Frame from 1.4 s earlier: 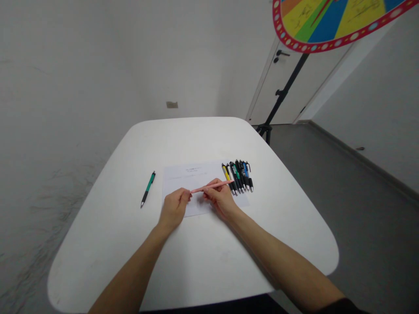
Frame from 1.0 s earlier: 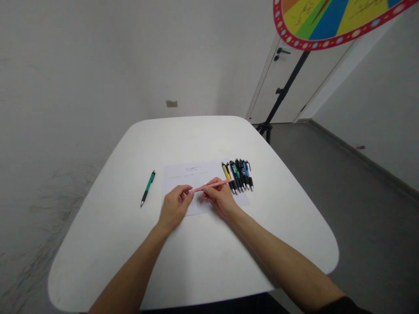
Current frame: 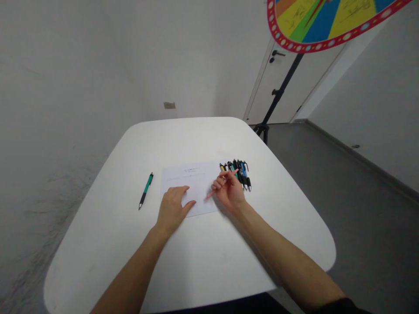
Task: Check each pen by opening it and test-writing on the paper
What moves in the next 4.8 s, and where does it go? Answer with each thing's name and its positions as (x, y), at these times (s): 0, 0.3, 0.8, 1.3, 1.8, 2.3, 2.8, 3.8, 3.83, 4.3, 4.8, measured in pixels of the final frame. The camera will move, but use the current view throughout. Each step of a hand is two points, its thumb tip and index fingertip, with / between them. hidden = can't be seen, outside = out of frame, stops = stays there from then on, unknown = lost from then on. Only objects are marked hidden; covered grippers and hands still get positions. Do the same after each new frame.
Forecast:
pink pen: (222, 185) (230, 185) (231, 184) (229, 184) (216, 172) (218, 174) (218, 174) (245, 173) (243, 173) (224, 181) (225, 178)
left hand: (192, 200)/(189, 189) (192, 201)/(189, 190) (191, 201)/(189, 189) (192, 201)/(190, 189) (191, 201)/(189, 189) (191, 202)/(189, 189) (191, 202)/(189, 189) (191, 201)/(189, 190) (191, 201)/(189, 190) (156, 186)/(148, 187) (149, 189)/(144, 193)
right hand: (229, 168)/(225, 179) (252, 163)/(242, 185) (251, 163)/(241, 185) (239, 162)/(232, 178) (206, 169)/(214, 172) (210, 173)/(211, 176) (210, 174)/(211, 178) (268, 158)/(248, 175) (267, 158)/(246, 175) (219, 177)/(219, 174) (222, 174)/(221, 171)

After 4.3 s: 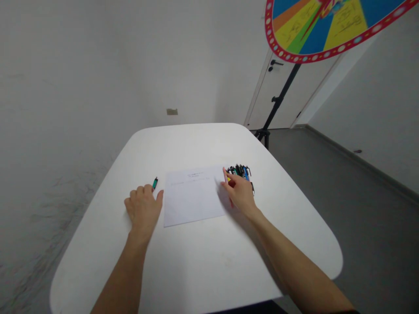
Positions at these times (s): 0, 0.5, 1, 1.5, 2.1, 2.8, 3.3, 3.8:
green pen barrel: (153, 188) (154, 191) (201, 199) (211, 195) (212, 194) stops
left hand: (161, 191)/(153, 191) (154, 193)/(149, 198) (194, 202)/(192, 202) (193, 202)/(193, 204) (193, 200)/(193, 198) (192, 199)/(193, 205) (192, 200)/(193, 203) (193, 200)/(193, 200)
right hand: (223, 182)/(222, 179) (225, 179)/(224, 177) (201, 194)/(199, 196) (206, 191)/(207, 195) stops

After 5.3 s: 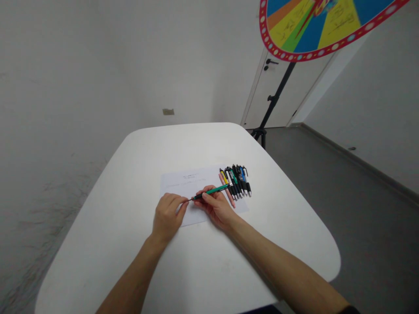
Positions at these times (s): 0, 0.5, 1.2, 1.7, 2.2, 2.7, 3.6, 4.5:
green pen barrel: (212, 192) (221, 185) (220, 185) (217, 186) (221, 183) (204, 187) (207, 187) (216, 181)
thin ink refill: hidden (199, 190) (197, 193) (191, 198) stops
left hand: (187, 202)/(188, 203) (181, 199)/(181, 202) (184, 201)/(180, 204) (185, 201)/(185, 204) (185, 204)/(184, 211) (191, 207)/(185, 210) (193, 203)/(192, 203) (192, 201)/(191, 204)
right hand: (202, 194)/(205, 192) (213, 184)/(217, 183) (211, 185)/(214, 185) (208, 187)/(212, 186) (211, 183)/(215, 182) (196, 196)/(195, 188) (198, 191)/(201, 190) (209, 180)/(209, 185)

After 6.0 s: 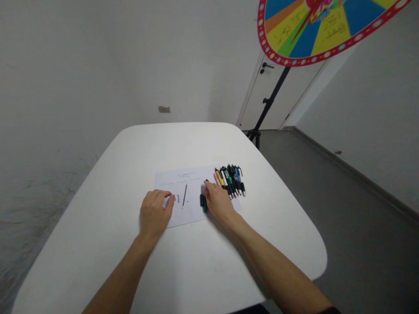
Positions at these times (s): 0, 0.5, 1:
black rubber pen grip: (202, 200) (190, 197) (190, 197)
right hand: (207, 190)/(203, 185) (207, 193)/(196, 190) (210, 191)/(196, 187)

